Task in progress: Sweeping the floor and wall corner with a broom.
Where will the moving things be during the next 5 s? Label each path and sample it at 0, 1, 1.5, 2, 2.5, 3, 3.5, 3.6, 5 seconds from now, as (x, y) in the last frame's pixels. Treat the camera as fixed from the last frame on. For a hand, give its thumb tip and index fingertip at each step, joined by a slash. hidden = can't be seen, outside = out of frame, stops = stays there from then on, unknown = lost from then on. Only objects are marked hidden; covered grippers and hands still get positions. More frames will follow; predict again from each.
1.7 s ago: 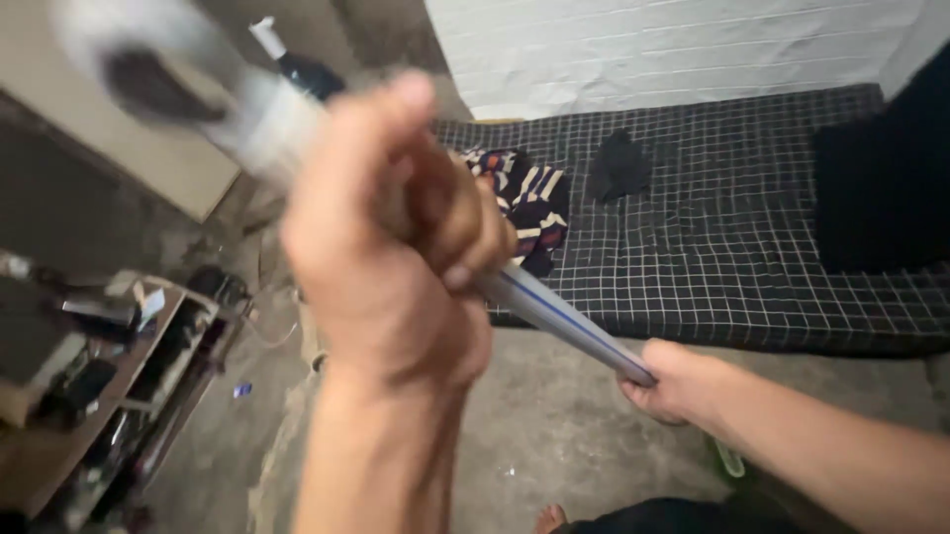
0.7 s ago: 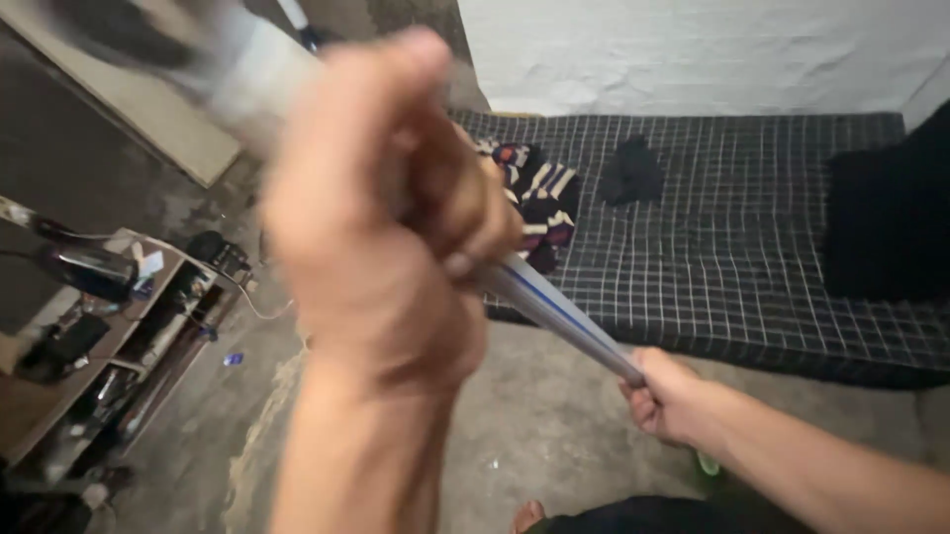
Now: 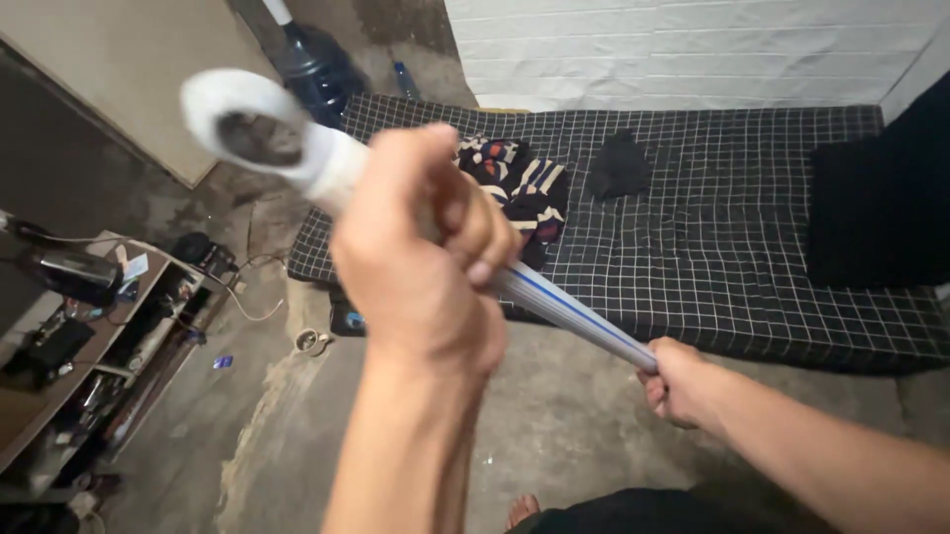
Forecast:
broom with pale blue handle and green head: (582, 320) (545, 330) (484, 348) (417, 343) (348, 322) (309, 324) (313, 340) (328, 331) (350, 334)
left hand: (438, 127)/(441, 213) (386, 152)/(399, 209) (209, 168)/(264, 204) (48, 174)/(97, 198) outside outside outside outside outside/(20, 292)
right hand: (646, 353)/(642, 364) (607, 357)/(606, 365) (557, 363)/(561, 372) (520, 370)/(524, 379) (470, 349)/(476, 357) (447, 340)/(448, 352) (448, 339)/(452, 349) (448, 337)/(454, 348) (470, 333)/(470, 340)

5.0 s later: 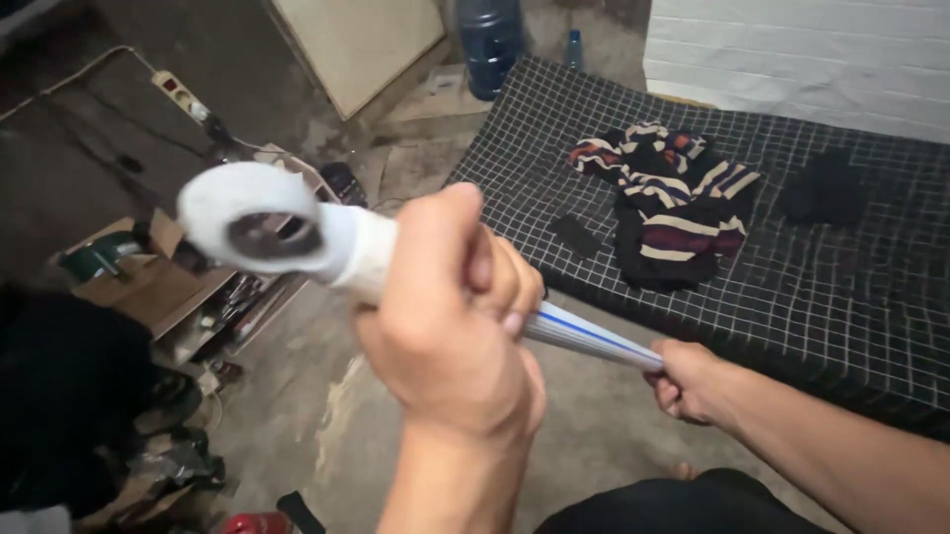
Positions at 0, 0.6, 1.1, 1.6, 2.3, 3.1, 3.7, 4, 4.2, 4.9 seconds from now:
broom with pale blue handle and green head: (594, 338) (639, 342) (674, 335) (692, 314) (678, 319) (491, 288) (489, 268) (473, 251) (487, 263) (458, 276)
left hand: (455, 191)/(478, 246) (616, 86)/(624, 172) outside/(699, 109) outside/(755, 77) (670, 38)/(639, 143) (338, 97)/(341, 164) (327, 43)/(338, 122) (316, 4)/(332, 71) (339, 62)/(335, 128) (307, 103)/(307, 155)
right hand: (646, 353)/(648, 362) (653, 373)/(656, 381) (681, 385)/(682, 396) (705, 373)/(703, 391) (713, 379)/(710, 385) (566, 341)/(563, 350) (565, 325)/(565, 331) (539, 316)/(538, 320) (566, 323)/(560, 327) (537, 328)/(532, 339)

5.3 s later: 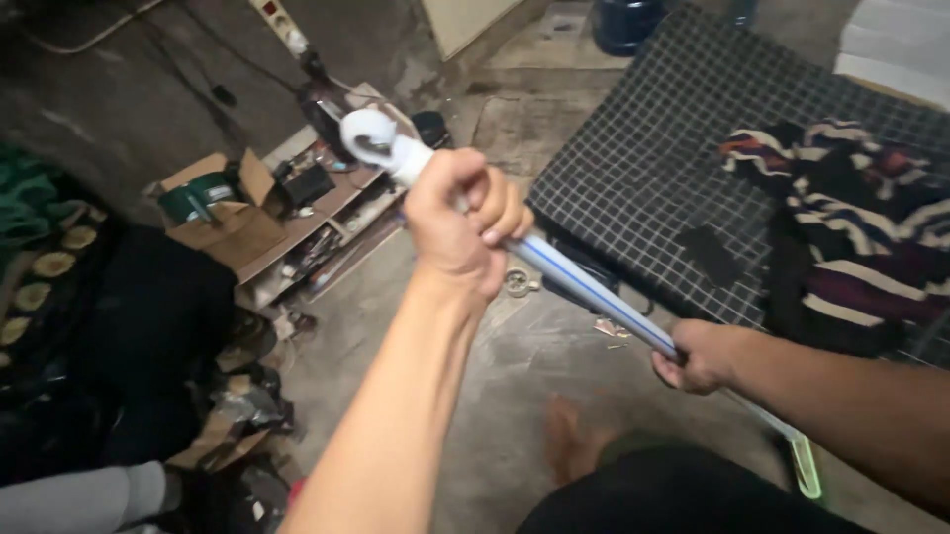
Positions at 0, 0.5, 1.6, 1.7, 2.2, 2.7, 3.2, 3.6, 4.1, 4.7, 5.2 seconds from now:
broom with pale blue handle and green head: (603, 300) (576, 268) (590, 273) (584, 264) (557, 213) (560, 172) (549, 158) (521, 142) (510, 151) (490, 149) (503, 159)
left hand: (462, 147)/(455, 204) (337, 49)/(388, 141) outside/(418, 100) (421, 36)/(418, 121) outside/(365, 41) outside outside outside outside outside outside
right hand: (659, 342)/(653, 343) (645, 330)/(636, 331) (656, 327)/(647, 337) (658, 318)/(647, 331) (657, 273)/(648, 275) (608, 269)/(626, 281) (605, 253)/(619, 254) (595, 249)/(608, 244) (589, 255)/(605, 255) (564, 254)/(577, 253) (574, 261)/(590, 258)

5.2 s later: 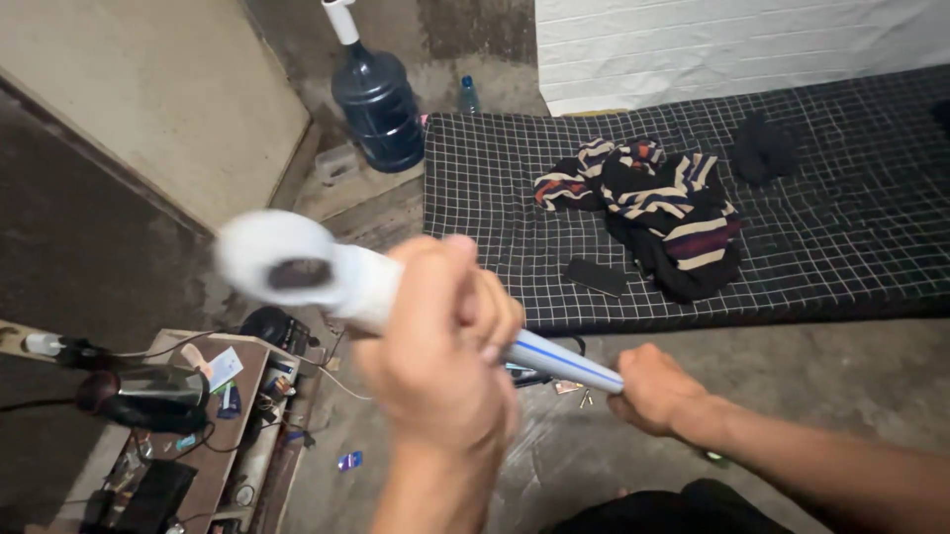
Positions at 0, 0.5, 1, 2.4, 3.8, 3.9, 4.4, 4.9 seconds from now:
broom with pale blue handle and green head: (570, 365) (579, 368) (597, 358) (638, 355) (611, 302) (601, 305) (592, 292) (606, 290)
left hand: (441, 244)/(445, 305) (449, 260)/(450, 329) (476, 232)/(474, 310) (554, 235)/(544, 289) (533, 131)/(503, 178) (534, 129)/(498, 172) (518, 111)/(486, 151) (509, 140)/(483, 175)
right hand: (616, 399)/(624, 388) (625, 396)/(625, 388) (639, 386)/(635, 376) (676, 390)/(674, 382) (652, 362)/(656, 356) (635, 366)/(635, 356) (628, 355)/(630, 341) (658, 353)/(670, 331)

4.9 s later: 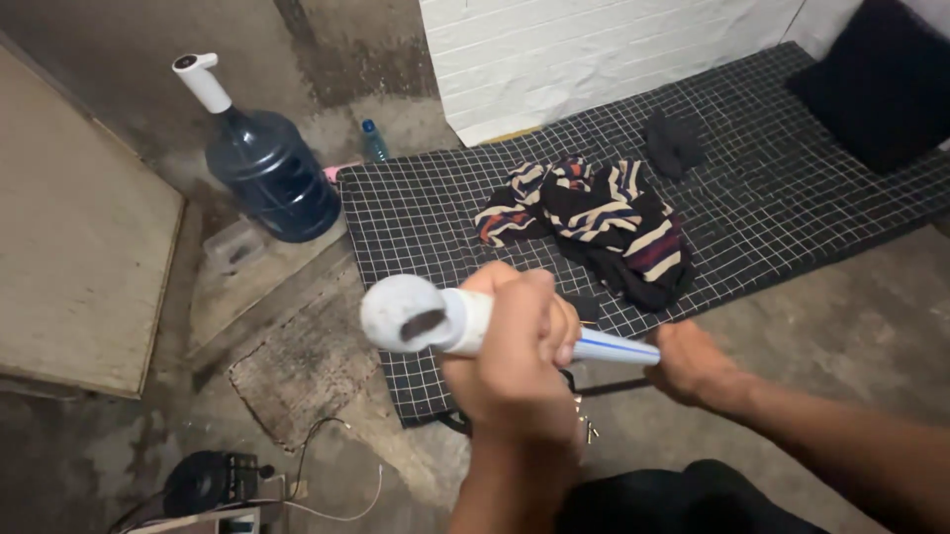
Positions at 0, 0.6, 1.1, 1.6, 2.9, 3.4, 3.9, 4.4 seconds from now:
broom with pale blue handle and green head: (617, 350) (739, 255) (743, 370) (601, 347) (503, 453) (457, 422) (501, 423) (520, 419)
left hand: (537, 272)/(523, 325) (780, 27)/(755, 100) (733, 390)/(722, 365) (561, 385)/(571, 373) (475, 426)/(468, 410) (430, 377)/(432, 388) (471, 393)/(466, 387) (481, 385)/(483, 381)
right hand: (652, 371)/(654, 345) (704, 324)/(686, 314) (828, 304)/(803, 314) outside outside (520, 510)/(512, 493) (589, 531)/(570, 517) (623, 526)/(601, 499)

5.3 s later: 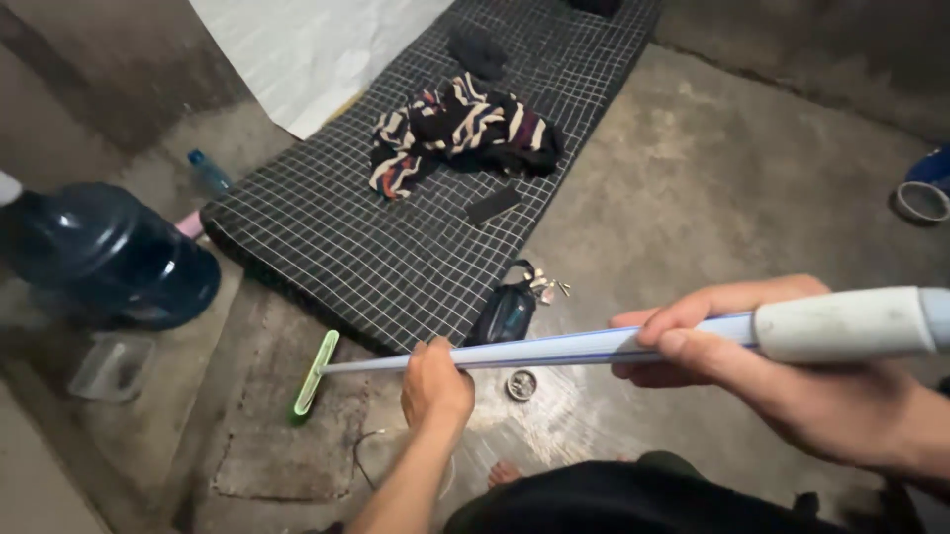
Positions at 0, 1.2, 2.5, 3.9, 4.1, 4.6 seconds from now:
broom with pale blue handle and green head: (505, 353) (446, 377) (499, 360) (534, 363) (505, 363) (508, 351)
left hand: (449, 367)/(450, 354) (404, 376)/(400, 372) (450, 371)/(444, 361) (484, 378)/(475, 357) (463, 365)/(457, 360) (461, 360)/(454, 356)
right hand: (619, 369)/(594, 367) (526, 388)/(517, 391) (664, 348)/(635, 350) (718, 353)/(687, 354) (660, 356)/(632, 354) (670, 331)/(635, 329)

